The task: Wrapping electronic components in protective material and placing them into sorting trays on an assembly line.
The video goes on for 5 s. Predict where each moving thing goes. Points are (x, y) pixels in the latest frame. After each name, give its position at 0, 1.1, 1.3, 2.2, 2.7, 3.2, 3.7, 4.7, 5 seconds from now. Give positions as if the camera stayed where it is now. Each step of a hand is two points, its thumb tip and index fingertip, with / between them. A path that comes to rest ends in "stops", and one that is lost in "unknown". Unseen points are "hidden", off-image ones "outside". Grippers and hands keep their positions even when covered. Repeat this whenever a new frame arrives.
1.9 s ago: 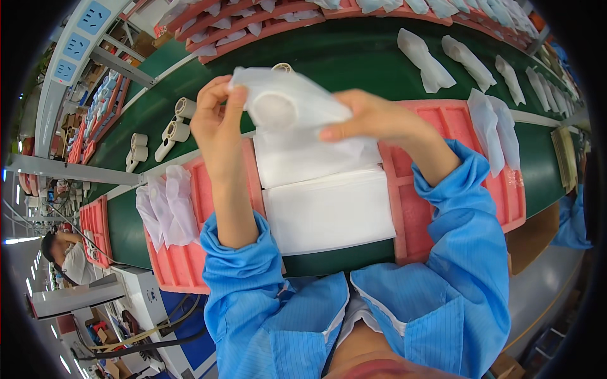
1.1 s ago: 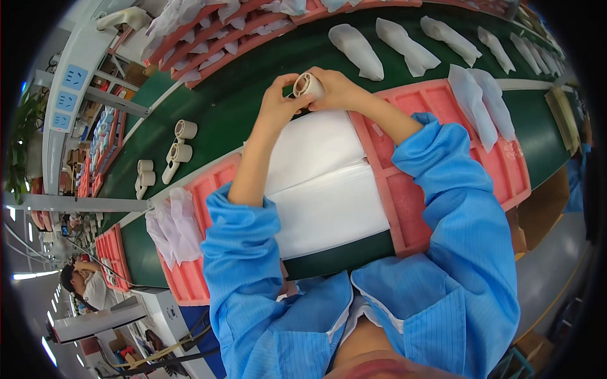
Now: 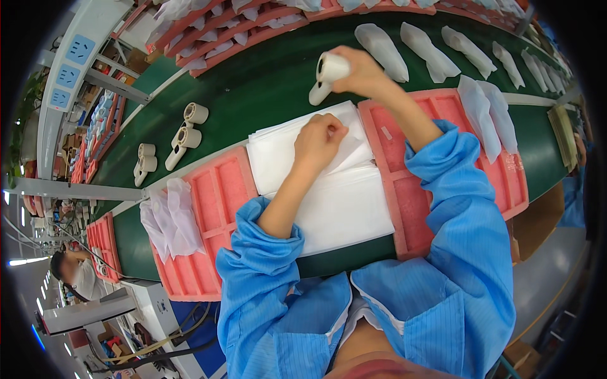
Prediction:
cream handheld fan: (327, 76) (271, 125) (272, 119) (227, 126) (222, 112) (313, 44) (357, 57) stops
cream handheld fan: (193, 117) (193, 117) (193, 117) (193, 117) (193, 117) (193, 117) (254, 94) (283, 155) (293, 149)
white protective sleeve: (340, 147) (224, 115) (219, 106) (260, 116) (217, 111) (311, 44) (357, 57) stops
left hand: (344, 131)/(335, 130) (247, 98)/(248, 98) (277, 106)/(280, 103) (271, 137)/(249, 96) (286, 120)/(255, 115) (220, 92)/(198, 93) (260, 102)/(251, 82) (300, 171)/(300, 143) (92, 156)/(72, 142)
right hand: (332, 85)/(325, 55) (306, 137)/(287, 95) (303, 130)/(281, 78) (299, 154)/(279, 87) (310, 117)/(307, 92) (340, 72)/(346, 55) (335, 90)/(327, 63) (302, 119)/(289, 94) (322, 101)/(304, 79)

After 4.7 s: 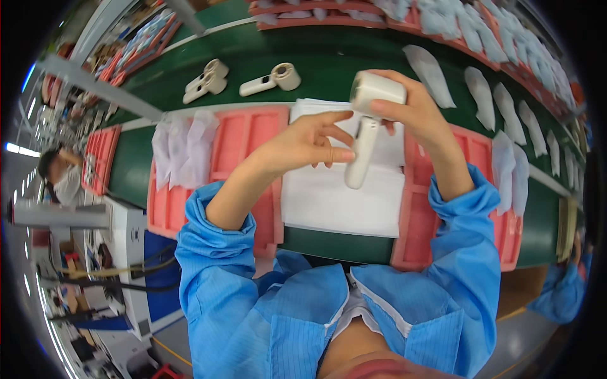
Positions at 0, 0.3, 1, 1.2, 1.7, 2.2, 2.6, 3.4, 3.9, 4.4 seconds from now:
cream handheld fan: (371, 118) (396, 114) (452, 95) (408, 109) (359, 142) (367, 113) (400, 66) (452, 88) (413, 90) (376, 101)
white protective sleeve: hidden hidden hidden hidden hidden hidden (367, 134) (376, 133) (360, 90) (325, 92)
left hand: (348, 148)/(353, 125) (167, 36)/(153, 13) (88, 84)/(78, 73) (169, 160)/(160, 151) (357, 111)/(355, 85) (325, 66)/(361, 79) (374, 123)/(370, 116) (379, 125)/(375, 123) (350, 85)/(351, 84) (323, 74)/(323, 74)
right hand: (371, 104)/(363, 79) (398, 96)/(383, 73) (469, 70)/(452, 46) (424, 74)/(408, 54) (368, 99)/(355, 98) (380, 84)/(367, 86) (394, 72)/(408, 50) (471, 109)/(469, 63) (425, 119)/(418, 75) (381, 127)/(381, 84)

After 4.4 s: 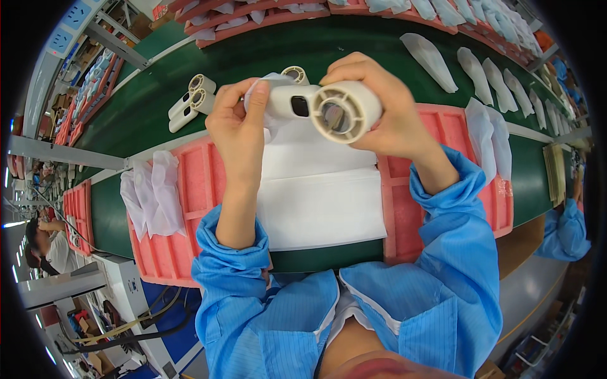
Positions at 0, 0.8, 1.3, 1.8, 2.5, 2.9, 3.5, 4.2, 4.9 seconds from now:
cream handheld fan: (324, 108) (313, 107) (301, 76) (297, 94) (418, 64) stops
cream handheld fan: (289, 77) (289, 77) (289, 77) (289, 77) (289, 77) (328, 81) (389, 80) (331, 108) (265, 155)
white protective sleeve: (270, 104) (313, 107) (304, 73) (297, 94) (418, 64) stops
white protective sleeve: hidden hidden hidden hidden hidden (337, 138) (313, 125) (283, 77) (255, 92)
left hand: (263, 86)/(263, 84) (328, 121)/(305, 67) (293, 101)/(263, 75) (273, 93)/(262, 94) (357, 144)/(348, 134) (342, 131)/(337, 129) (315, 100)/(314, 101) (268, 81)/(274, 77) (247, 84)/(254, 75)
right hand: (338, 131)/(327, 85) (314, 126)/(321, 79) (326, 109)/(331, 80) (313, 133)/(306, 107) (345, 80)/(350, 48) (335, 91)/(343, 65) (415, 84)/(406, 32) (367, 108)/(356, 58) (343, 138)/(328, 108)

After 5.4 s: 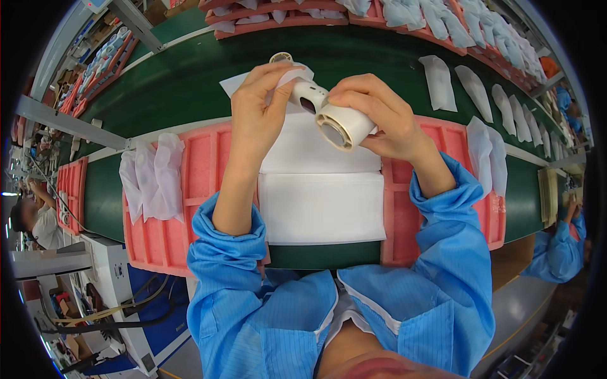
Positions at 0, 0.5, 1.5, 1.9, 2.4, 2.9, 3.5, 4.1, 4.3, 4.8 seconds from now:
cream handheld fan: (329, 112) (385, 95) (427, 88) (366, 70) (348, 88) (396, 63) (428, 85) stops
cream handheld fan: (249, 90) (249, 90) (249, 90) (249, 90) (249, 90) (249, 90) (326, 83) (348, 83) (366, 95) (346, 99)
white protective sleeve: (270, 81) (319, 75) (339, 81) (362, 68) (334, 87) (396, 63) (428, 85) stops
white protective sleeve: hidden hidden hidden hidden hidden (319, 140) (330, 139) (331, 130) (331, 125) (323, 111)
left hand: (292, 82)/(298, 68) (297, 84)/(299, 82) (326, 108)/(305, 70) (315, 91)/(284, 64) (303, 85)/(290, 84) (352, 138)/(346, 128) (352, 134)/(348, 130) (335, 107)/(334, 108) (335, 105)/(335, 106) (323, 94)/(322, 95)
right hand: (341, 130)/(331, 100) (341, 114)/(343, 69) (326, 129)/(331, 74) (337, 106)/(340, 81) (322, 127)/(324, 106) (389, 81)/(400, 65) (337, 93)/(344, 71) (415, 107)/(412, 60) (396, 116)/(389, 72) (355, 120)/(348, 82)

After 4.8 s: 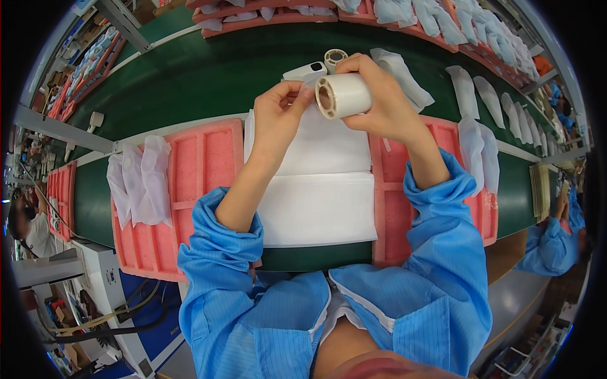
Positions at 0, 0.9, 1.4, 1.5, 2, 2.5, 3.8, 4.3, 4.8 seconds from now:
cream handheld fan: (337, 98) (304, 82) (315, 68) (310, 76) (331, 77) (391, 57) hidden hidden (437, 78)
cream handheld fan: (319, 67) (319, 67) (319, 67) (319, 67) (319, 67) (319, 67) (403, 76) (377, 92) (351, 90)
white protective sleeve: (311, 109) (306, 82) (315, 67) (307, 78) (317, 80) (390, 57) hidden hidden (437, 78)
white protective sleeve: hidden hidden hidden hidden hidden (310, 137) (325, 130) (319, 104) (311, 95)
left hand: (311, 91)/(310, 92) (320, 110)/(317, 63) (315, 94)/(289, 65) (326, 103)/(305, 77) (284, 79)/(270, 81) (347, 133)/(339, 125) (325, 105)/(324, 104) (309, 87)/(311, 88) (299, 82)/(298, 80)
right hand: (344, 118)/(337, 79) (322, 122)/(325, 61) (316, 115)/(314, 86) (315, 118)/(315, 86) (326, 121)/(317, 93) (391, 68)/(402, 62) (420, 95)/(413, 48) (388, 114)/(380, 69) (362, 110)/(357, 70)

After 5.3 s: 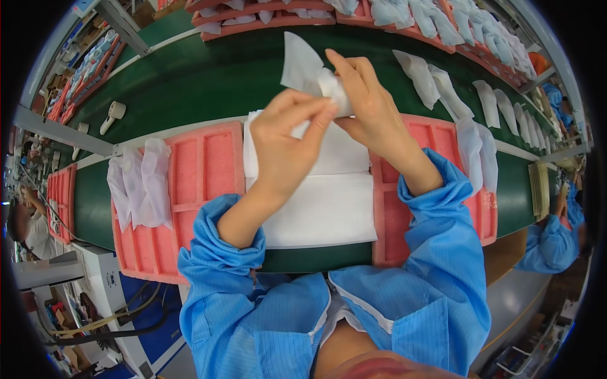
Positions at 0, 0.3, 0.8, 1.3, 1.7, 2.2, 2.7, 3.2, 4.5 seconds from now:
cream handheld fan: (329, 90) (341, 83) (296, 94) (306, 76) (290, 90) (360, 60) (357, 59) (383, 64) (383, 64)
cream handheld fan: (114, 115) (114, 115) (114, 115) (114, 115) (114, 115) (114, 115) (124, 106) (277, 73) (354, 77)
white protective sleeve: (308, 71) (327, 79) (301, 90) (306, 76) (291, 89) (360, 61) (357, 59) (383, 64) (383, 64)
left hand: (334, 112)/(331, 101) (340, 124)/(348, 100) (320, 121)/(306, 73) (324, 100)/(296, 77) (261, 67)/(247, 63) (166, 68)/(151, 61) (148, 102)/(128, 95) (277, 87)/(273, 65) (346, 140)/(342, 135)
right hand: (339, 109)/(328, 61) (337, 101)/(338, 51) (319, 131)/(311, 88) (327, 107)/(329, 85) (327, 114)/(324, 109) (373, 91)/(375, 66) (373, 99)/(373, 69) (322, 104)/(329, 62) (338, 90)/(339, 63)

